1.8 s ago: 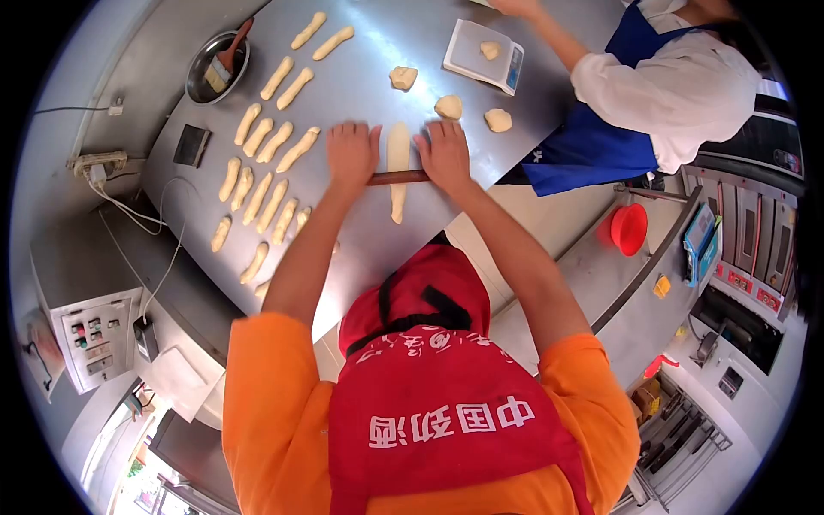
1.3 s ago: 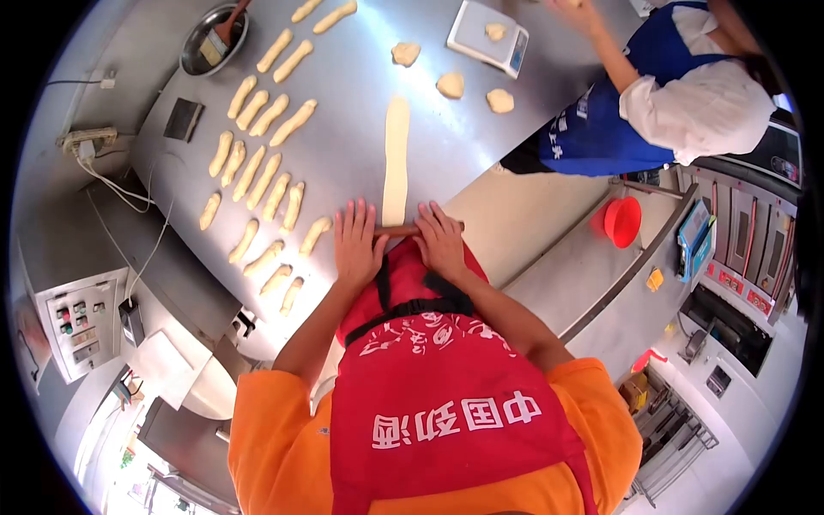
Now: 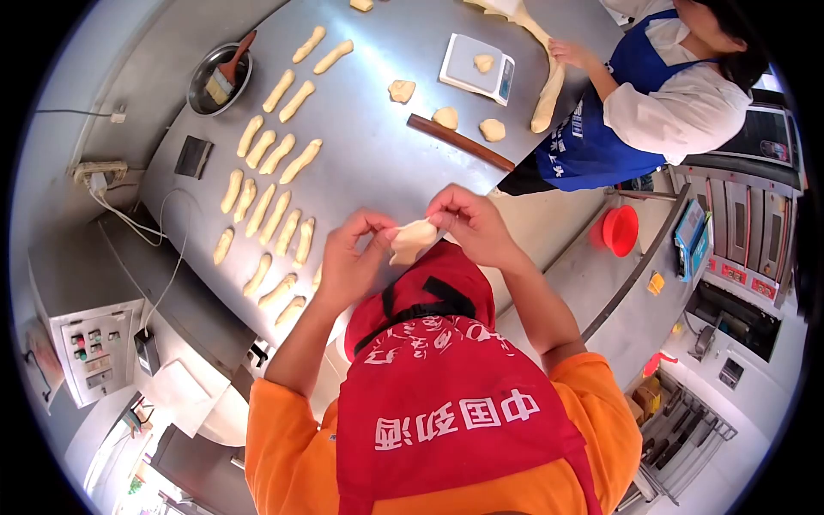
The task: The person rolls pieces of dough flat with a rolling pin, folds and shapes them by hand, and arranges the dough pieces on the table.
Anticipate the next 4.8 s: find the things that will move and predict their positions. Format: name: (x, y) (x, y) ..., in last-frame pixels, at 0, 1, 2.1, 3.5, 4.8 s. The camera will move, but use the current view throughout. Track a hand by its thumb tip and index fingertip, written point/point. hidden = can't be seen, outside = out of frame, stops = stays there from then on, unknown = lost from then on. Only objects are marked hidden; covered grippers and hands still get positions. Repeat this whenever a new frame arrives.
pale dough piece: (412, 241) (380, 178) (383, 182) (388, 204) (389, 219)
left hand: (390, 231)/(390, 227) (399, 246)/(393, 220) (365, 159)/(361, 140) (381, 202)/(378, 200) (390, 226)/(387, 217)
right hand: (433, 216)/(431, 214) (409, 244)/(399, 224) (383, 154)/(373, 139) (401, 204)/(399, 202) (404, 234)/(392, 213)

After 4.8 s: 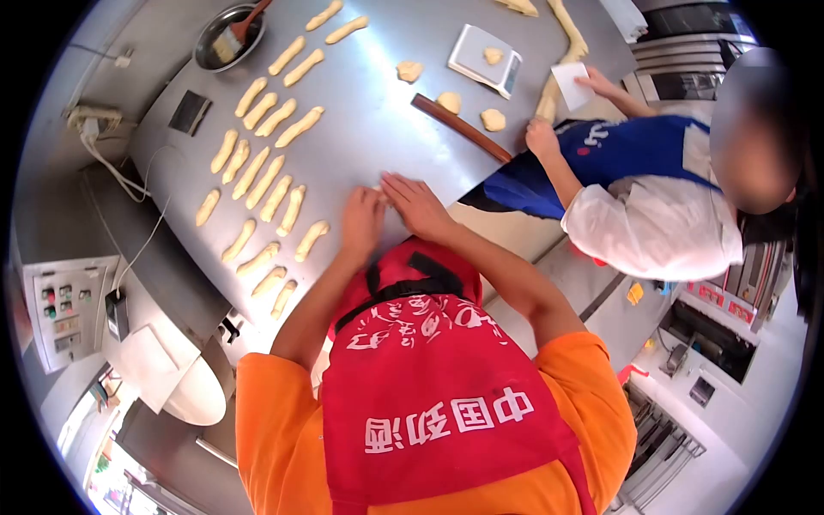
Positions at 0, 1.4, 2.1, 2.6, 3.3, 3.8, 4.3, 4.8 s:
pale dough piece: (381, 194) (410, 0) outside stops
left hand: (382, 200)/(380, 191) (355, 165)/(352, 154) (358, 170)/(353, 154) (357, 170)/(350, 153) (360, 169)/(354, 155) (375, 137)/(380, 126) (399, 207)/(392, 144) (254, 236)/(237, 234)
right hand: (396, 210)/(386, 187) (403, 6)/outside (249, 50)/(231, 16) (215, 60)/(208, 33) outside/(241, 9) (405, 156)/(372, 155) (427, 147)/(397, 140) (438, 143)/(451, 173)

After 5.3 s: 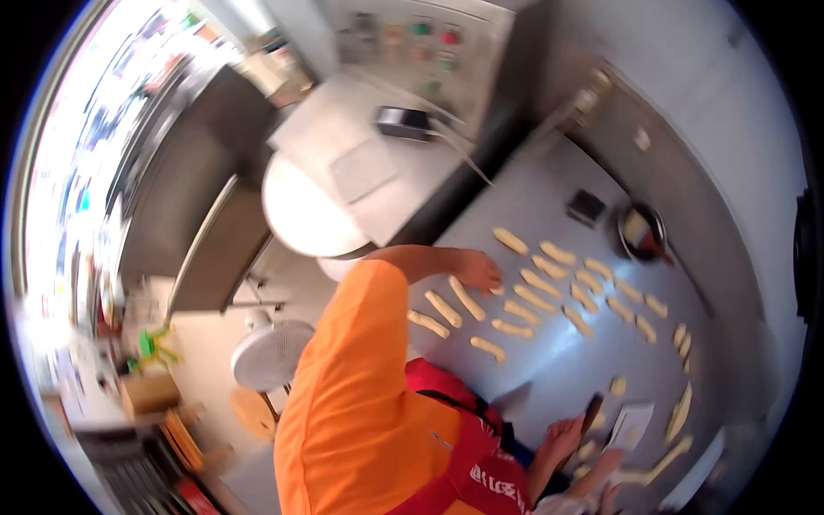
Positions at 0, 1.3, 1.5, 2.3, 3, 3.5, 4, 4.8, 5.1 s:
wooden rolling pin: (585, 424) (577, 421) (575, 414) (590, 390) (561, 414) (542, 396) (594, 387) (548, 389) (507, 405)
pale dough piece: (493, 286) (546, 392) (544, 393) (550, 388) (551, 390) (552, 391) (576, 395) (563, 390) (556, 392)
left hand: (483, 297)/(489, 284) (530, 408)/(555, 380) (528, 404)/(554, 383) (534, 398)/(559, 373) (551, 412)/(578, 396) (540, 387)/(563, 375) (628, 373)/(639, 361) (595, 371)/(605, 360) (513, 398)/(536, 384)
right hand: (585, 415)/(569, 433) (559, 430)/(568, 435) (558, 420)/(558, 426) (574, 394)/(571, 401) (550, 414)/(544, 417) (541, 412)/(563, 415) (614, 403)/(627, 407) (584, 402)/(592, 404) (508, 415)/(532, 417)

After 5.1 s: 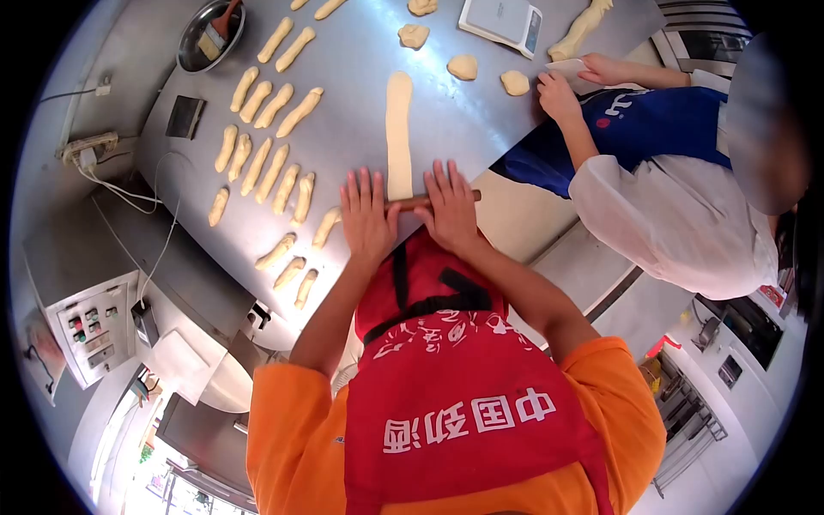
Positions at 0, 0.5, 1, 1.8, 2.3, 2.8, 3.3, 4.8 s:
wooden rolling pin: (412, 202) (461, 90) (469, 98) stops
pale dough piece: (399, 136) (399, 141) (399, 155) (374, 92) (383, 124) (382, 128) (384, 129) (391, 161)
left hand: (394, 203)/(376, 173) (381, 139)/(367, 119) (389, 102)/(385, 99) (341, 110)/(348, 84) (403, 210)/(397, 182) (364, 103)/(353, 88) (363, 86)/(357, 69) (373, 135)/(369, 131)
right hand: (419, 208)/(428, 175) (475, 119)/(488, 102) (407, 98)/(411, 97) (401, 95)/(393, 83) (414, 204)/(404, 181) (410, 106)/(403, 83) (384, 87)/(376, 68) (398, 138)/(395, 130)

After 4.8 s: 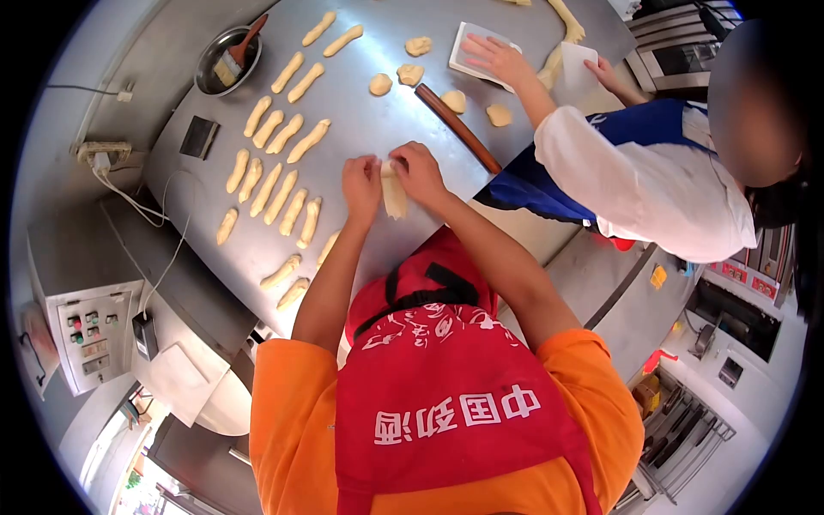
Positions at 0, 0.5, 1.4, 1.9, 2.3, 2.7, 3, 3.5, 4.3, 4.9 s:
wooden rolling pin: (458, 129) (458, 129) (458, 129) (458, 129) (458, 129) (458, 129) (458, 129) (458, 129) (450, 121) (400, 197)
pale dough piece: (391, 187) (395, 198) (384, 84) (379, 32) (348, 4) stops
pale dough piece: (342, 40) (342, 40) (342, 40) (342, 40) (342, 40) (333, 45) (341, 42) (389, 185) (398, 182) (396, 185)
left hand: (376, 163)/(372, 159) (385, 181)/(382, 176) (361, 178)/(354, 166) (360, 182)/(355, 169) (354, 169)/(349, 162) (351, 173)/(347, 164) (352, 174)/(348, 165) (373, 190)/(367, 179) (418, 203)/(378, 170) (389, 211)/(371, 185)
right hand: (398, 166)/(395, 159) (400, 183)/(402, 178) (399, 236)/(383, 216) (366, 34)/(378, 18) (330, 10)/outside (331, 57)/(330, 48) (339, 23)/(340, 37) (412, 185)/(413, 170) (461, 145)/(473, 134) (416, 203)/(415, 179)

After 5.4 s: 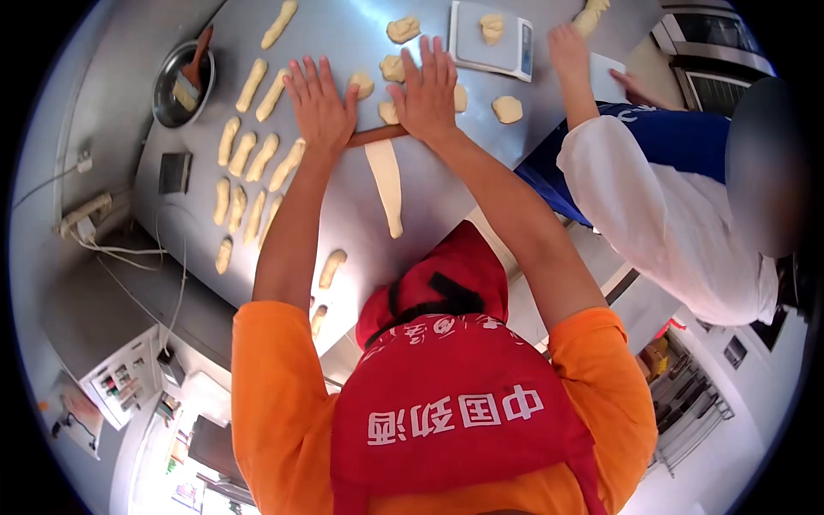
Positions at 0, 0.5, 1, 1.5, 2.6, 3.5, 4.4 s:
wooden rolling pin: (379, 134) (388, 161) (394, 206) (446, 185) (447, 140) stops
pale dough piece: (386, 184) (386, 190) (386, 191) (389, 206) (366, 305) (366, 195) (363, 184)
left hand: (355, 84)/(324, 58) (363, 175)/(345, 159) (366, 161)/(344, 141) (358, 251)/(339, 233) (341, 269)/(333, 252) (392, 265)/(387, 243) (335, 141)/(335, 118)
right hand: (388, 93)/(403, 55) (414, 170)/(424, 142) (401, 173)/(411, 139) (454, 220)/(461, 200) (382, 268)/(379, 257) (408, 258)/(394, 245) (349, 130)/(341, 123)

